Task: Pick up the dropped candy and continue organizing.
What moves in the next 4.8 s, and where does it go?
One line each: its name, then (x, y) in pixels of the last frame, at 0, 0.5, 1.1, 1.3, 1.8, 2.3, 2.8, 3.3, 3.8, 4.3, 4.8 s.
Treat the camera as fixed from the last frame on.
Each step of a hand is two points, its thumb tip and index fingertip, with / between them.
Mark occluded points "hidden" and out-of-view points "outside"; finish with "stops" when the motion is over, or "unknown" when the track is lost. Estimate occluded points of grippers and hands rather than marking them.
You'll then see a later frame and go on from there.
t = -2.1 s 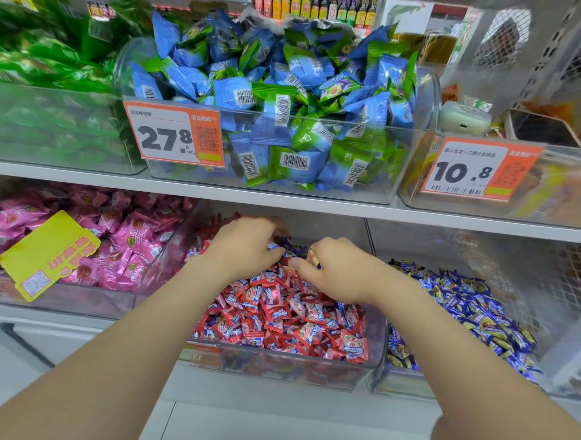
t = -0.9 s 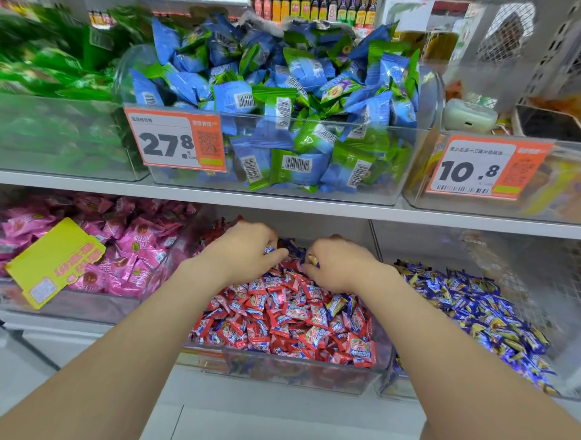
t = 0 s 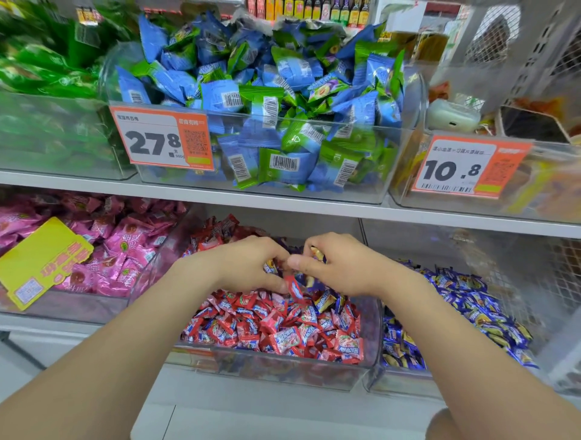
handful of blue and gold candies: (317, 254) (315, 288) (462, 289) (473, 295) hidden hidden hidden hidden hidden hidden hidden
handful of blue and gold candies: (271, 267) (283, 269) (438, 285) (449, 296) hidden hidden hidden hidden hidden hidden hidden
handful of blue and gold candies: hidden hidden hidden hidden hidden hidden (326, 293) (280, 280) (239, 269) hidden hidden
left hand: (291, 287)/(288, 278) (299, 278)/(286, 273) (462, 290)/(446, 278) (459, 325)/(456, 282) (321, 274)/(346, 283) (324, 306)/(311, 296) (318, 294)/(306, 295) (242, 252)/(259, 247) (248, 283)/(254, 260) (257, 269)/(261, 264) (251, 249)/(249, 253)
right hand: (288, 263)/(312, 270) (314, 298)/(319, 279) (443, 314)/(437, 271) (476, 312)/(457, 271) (396, 310)/(390, 283) (379, 263)/(361, 261) (344, 263)/(330, 256) (338, 271)/(331, 271) (304, 260)/(298, 253) (297, 244)/(303, 260) (292, 240)/(295, 232)

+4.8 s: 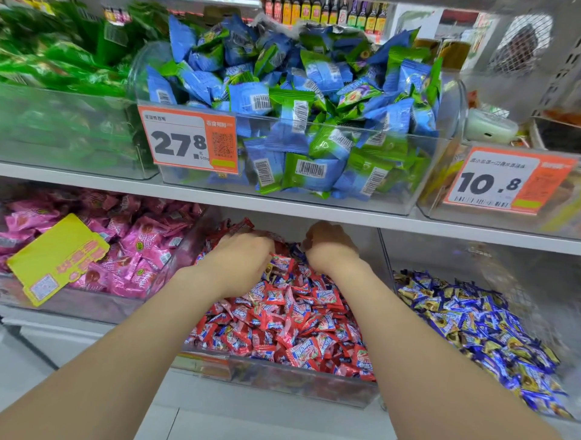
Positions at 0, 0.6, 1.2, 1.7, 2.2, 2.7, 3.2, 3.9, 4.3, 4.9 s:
handful of blue and gold candies: hidden hidden (321, 241) (330, 254) (331, 256) (332, 258) (328, 262) (323, 267) (343, 255) (478, 294)
handful of blue and gold candies: hidden hidden hidden hidden hidden hidden (273, 248) (297, 261) (309, 267) (389, 295)
left hand: (266, 254)/(264, 259) (270, 251)/(262, 258) (288, 250)/(277, 253) (284, 265)/(279, 255) (277, 243)/(268, 248) (291, 269)/(297, 262) (283, 250)/(278, 251) (300, 256)/(301, 251) (306, 250)/(295, 253) (401, 282)/(403, 295)
right hand: (308, 246)/(311, 239) (290, 261)/(296, 263) (314, 250)/(315, 261) (315, 255)/(338, 269) (324, 264)/(308, 265) (313, 256)/(335, 267) (310, 285)/(326, 278) (315, 287)/(322, 289) (329, 267)/(332, 275) (456, 298)/(454, 304)

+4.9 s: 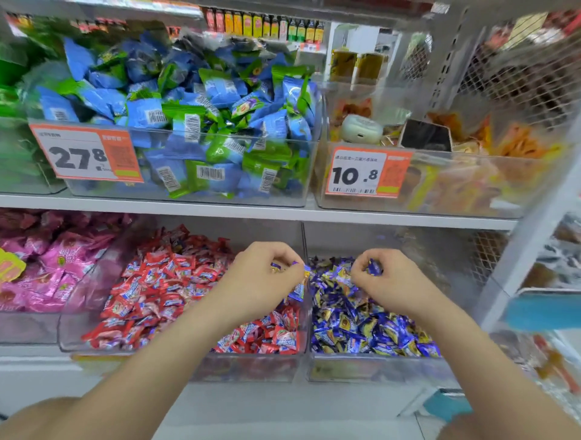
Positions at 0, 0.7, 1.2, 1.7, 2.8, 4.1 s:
left hand: (302, 264)/(304, 275) (322, 279)/(331, 278) (226, 280)/(222, 288) (137, 323)/(130, 268) (139, 321)/(134, 329) (206, 306)/(204, 281)
right hand: (356, 274)/(355, 279) (322, 323)/(313, 289) (295, 292)/(275, 279) (152, 343)/(147, 279) (194, 341)/(184, 309) (234, 283)/(223, 278)

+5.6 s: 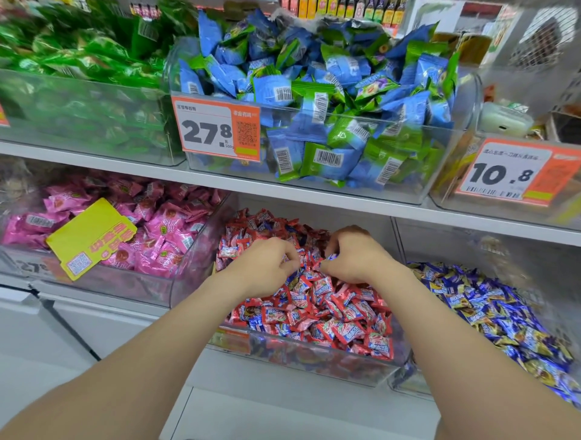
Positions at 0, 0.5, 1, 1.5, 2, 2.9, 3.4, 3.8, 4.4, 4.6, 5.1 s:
handful of blue and gold candies: (330, 259) (321, 259) (311, 259) (301, 259) (329, 249) (333, 257) hidden hidden hidden hidden (298, 260)
handful of blue and gold candies: hidden hidden hidden hidden hidden hidden (275, 246) (281, 229) (279, 227) (278, 226) (256, 238)
left hand: (297, 262)/(297, 267) (297, 278)/(279, 284) (273, 243)/(256, 253) (282, 256)/(287, 260) (298, 273)/(289, 260) (300, 279)/(303, 279) (286, 260)/(272, 256) (281, 232)/(281, 230) (299, 245)/(287, 237) (288, 226)/(277, 235) (268, 240)/(254, 255)
right hand: (323, 266)/(329, 261) (334, 229)/(345, 245) (295, 260)/(289, 263) (294, 267)/(309, 257) (313, 257)/(332, 254) (312, 258)/(342, 263) (294, 266)/(308, 260) (312, 265)/(316, 267) (330, 244)/(330, 252) (305, 252)/(311, 257) (292, 269)/(315, 259)

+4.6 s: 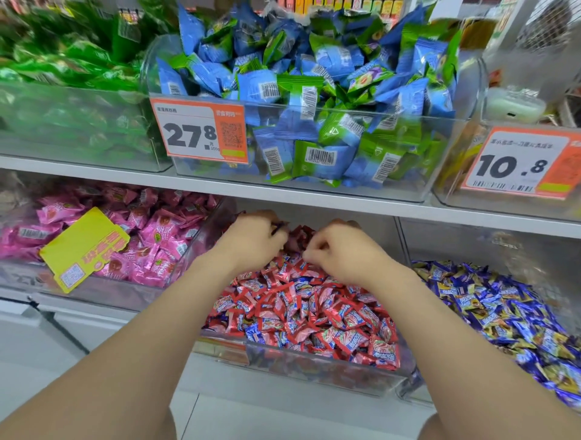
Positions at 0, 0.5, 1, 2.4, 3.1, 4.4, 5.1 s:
handful of blue and gold candies: hidden (297, 264) (285, 262) (528, 302) hidden hidden hidden
handful of blue and gold candies: (275, 229) (252, 243) (247, 249) (492, 305) hidden hidden hidden
left hand: (285, 229)/(274, 238) (264, 244)/(250, 261) (249, 251)/(250, 246) (497, 324)/(518, 286) (272, 259)/(243, 239) (295, 282)/(308, 254) (294, 270)/(275, 278)
right hand: (304, 255)/(311, 261) (291, 273)/(315, 263) (260, 269)/(293, 274) (543, 305)/(513, 290) (315, 283)/(321, 273) (340, 282)/(318, 240) (323, 308)/(338, 293)

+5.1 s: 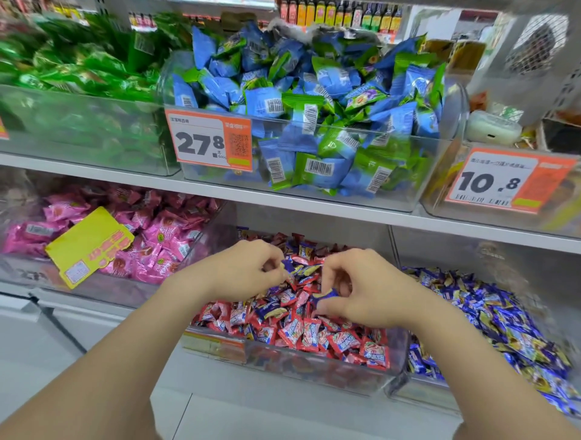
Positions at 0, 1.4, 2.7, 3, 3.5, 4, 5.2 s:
handful of blue and gold candies: (325, 296) (316, 258) hidden (295, 242) hidden hidden hidden
handful of blue and gold candies: (285, 266) hidden hidden hidden hidden (256, 276) (256, 276)
left hand: (291, 272)/(273, 280) (281, 239)/(267, 253) (256, 269)/(261, 253) (263, 281)/(253, 268) (257, 256)/(236, 274) (267, 297)/(267, 280) (271, 287)/(250, 285)
right hand: (318, 308)/(332, 295) (315, 240)/(333, 264) (293, 240)/(314, 251) (301, 245)/(298, 244) (278, 273)/(288, 274) (290, 248)/(312, 262) (295, 255)/(299, 264)

